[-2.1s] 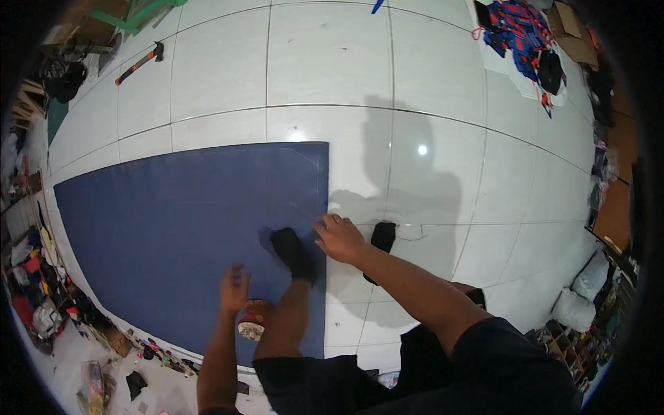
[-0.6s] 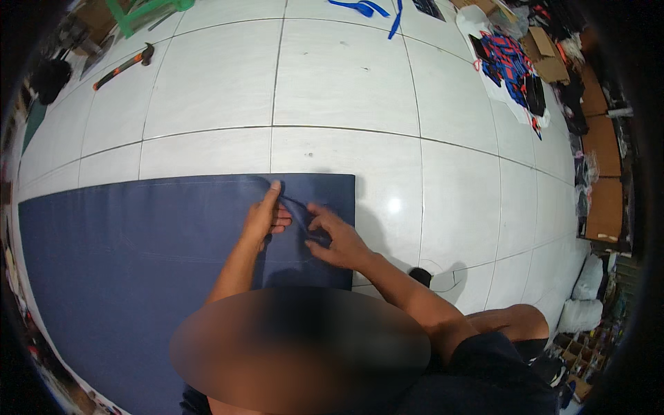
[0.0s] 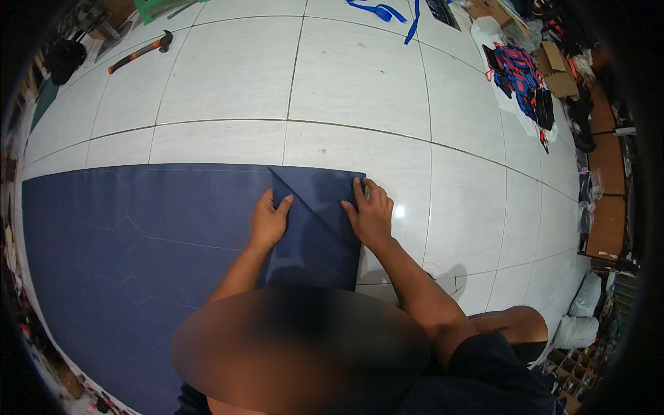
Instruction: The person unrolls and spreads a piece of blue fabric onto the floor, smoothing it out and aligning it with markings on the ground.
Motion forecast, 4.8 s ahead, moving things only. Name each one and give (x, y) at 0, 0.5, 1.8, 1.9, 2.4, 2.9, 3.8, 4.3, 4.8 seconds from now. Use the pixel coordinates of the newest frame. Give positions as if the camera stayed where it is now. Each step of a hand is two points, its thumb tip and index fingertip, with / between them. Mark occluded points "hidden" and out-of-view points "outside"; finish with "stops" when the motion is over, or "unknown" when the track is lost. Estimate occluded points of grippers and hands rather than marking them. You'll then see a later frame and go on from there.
left hand: (290, 195)/(284, 200) (278, 177)/(288, 194) (287, 202)/(283, 196) (284, 200)/(281, 186) (284, 209)/(282, 210) (279, 227)/(290, 200) (279, 226)/(277, 217) (277, 206)/(277, 186) (272, 214)/(266, 209)
right hand: (346, 201)/(354, 185) (319, 239)/(326, 224) (338, 211)/(343, 195) (336, 213)/(340, 202) (343, 205)/(349, 188) (324, 215)/(332, 214) (338, 204)/(347, 188) (321, 232)/(332, 223) (342, 206)/(348, 196)

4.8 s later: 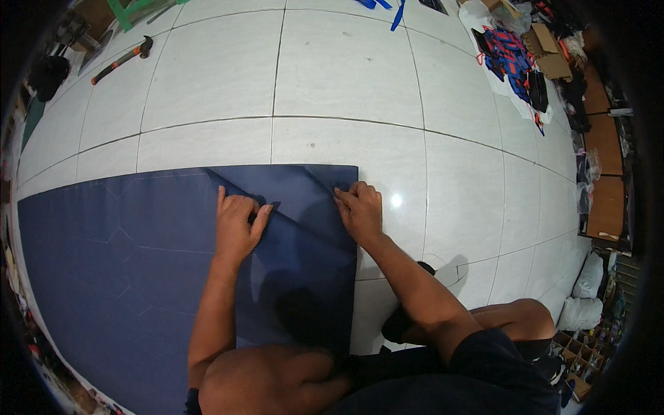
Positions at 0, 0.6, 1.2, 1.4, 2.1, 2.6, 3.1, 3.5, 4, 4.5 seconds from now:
left hand: (264, 215)/(258, 210) (250, 230)/(259, 218) (271, 217)/(260, 196) (263, 217)/(251, 214) (260, 209)/(259, 186) (258, 215)/(252, 203) (249, 228)/(255, 213) (255, 214)/(249, 196) (249, 232)/(252, 226) (251, 209)/(255, 189)
right hand: (337, 202)/(342, 192) (340, 197)/(346, 177) (313, 230)/(323, 224) (340, 194)/(347, 177) (319, 228)/(326, 220) (335, 205)/(337, 188) (323, 198)/(332, 197) (327, 210)/(335, 202) (339, 195)/(347, 178) (316, 245)/(326, 238)

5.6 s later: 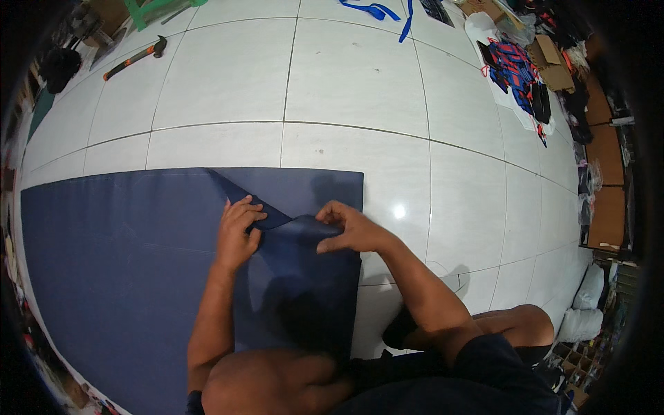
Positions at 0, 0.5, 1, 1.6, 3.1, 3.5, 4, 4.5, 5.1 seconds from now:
left hand: (254, 232)/(263, 220) (264, 213)/(260, 199) (253, 238)/(265, 220) (258, 215)/(254, 185) (247, 234)/(260, 218) (251, 223)/(254, 205) (245, 241)/(257, 220) (262, 220)/(262, 199) (260, 232)/(261, 214)
right hand: (318, 243)/(321, 220) (339, 212)/(343, 200) (331, 206)/(341, 195) (325, 239)/(332, 222) (342, 201)/(350, 184) (331, 228)/(338, 218) (325, 222)/(331, 214) (326, 233)/(332, 224) (342, 213)/(345, 203)

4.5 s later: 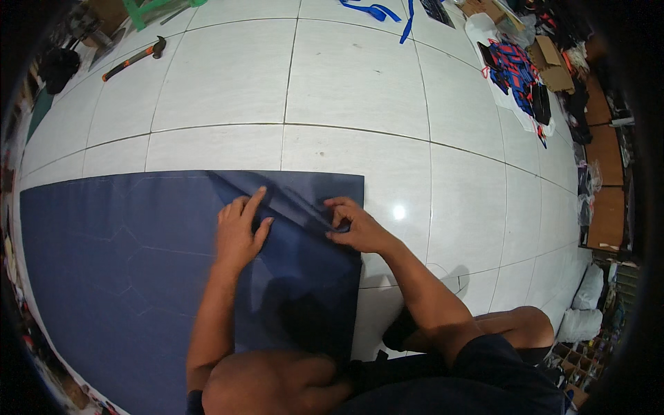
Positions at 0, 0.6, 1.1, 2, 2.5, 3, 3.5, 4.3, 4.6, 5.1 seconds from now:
stack of navy blue fabric sheets: (170, 269) (169, 269) (170, 270) (153, 313) (157, 308) (173, 275) (172, 273) (167, 270) stops
left hand: (263, 223)/(263, 201) (262, 235)/(262, 217) (255, 241)/(269, 223) (278, 229)/(282, 214) (286, 220)/(277, 193) (266, 249)/(277, 223) (274, 224)/(270, 190) (259, 250)/(269, 233) (267, 233)/(265, 212) (254, 241)/(268, 219)
right hand: (327, 236)/(333, 226) (343, 215)/(346, 206) (333, 215)/(342, 207) (347, 225)/(349, 207) (351, 213)/(361, 206) (344, 207)/(353, 186) (329, 248)/(337, 233) (341, 206)/(347, 191) (335, 219)/(341, 209) (334, 211)/(337, 200)

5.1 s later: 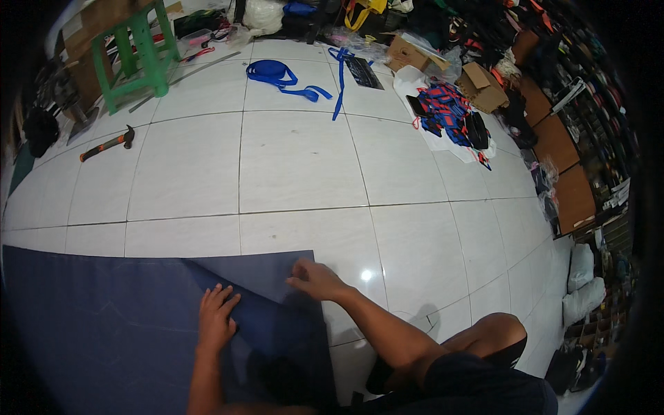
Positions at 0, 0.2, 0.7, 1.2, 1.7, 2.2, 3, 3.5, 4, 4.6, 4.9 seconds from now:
stack of navy blue fabric sheets: (154, 344) (155, 343) (154, 344) (154, 343) (154, 346) (158, 350) (159, 348) (147, 349) (140, 350) (156, 352) (158, 350)
left hand: (228, 317)/(237, 297) (232, 326)/(237, 304) (232, 303)/(233, 281) (230, 321)/(236, 311) (235, 324)/(233, 308) (239, 307)/(234, 298) (235, 317)/(240, 293) (239, 298)/(234, 276) (247, 315)/(247, 293) (243, 315)/(246, 295) (245, 311)/(242, 290)
right hand: (293, 284)/(295, 274) (301, 284)/(303, 273) (282, 324)/(283, 306) (296, 286)/(299, 270) (289, 299)/(290, 288) (283, 303)/(287, 290) (288, 286)/(296, 271) (290, 309)/(295, 297) (304, 284)/(307, 270) (285, 306)/(288, 292) (302, 286)/(303, 272)

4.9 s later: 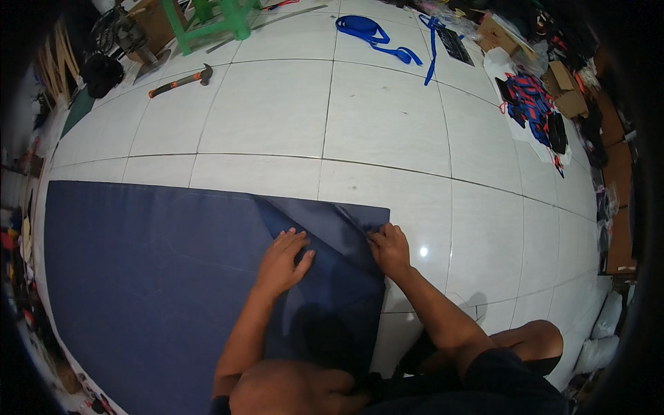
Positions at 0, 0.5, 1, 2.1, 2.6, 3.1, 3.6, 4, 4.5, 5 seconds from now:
left hand: (307, 258)/(308, 237) (296, 264)/(311, 237) (302, 253)/(308, 222) (298, 269)/(306, 245) (297, 256)/(304, 231) (307, 250)/(304, 221) (299, 267)/(306, 241) (297, 260)/(310, 235) (308, 253)/(310, 229) (306, 261)/(308, 240)
right hand: (368, 243)/(373, 230) (367, 235)/(374, 227) (347, 269)/(352, 258) (369, 237)/(374, 224) (351, 255)/(357, 245) (355, 261)/(357, 247) (366, 244)/(371, 228) (350, 253)/(354, 242) (350, 270)/(357, 261) (367, 241)/(372, 230)

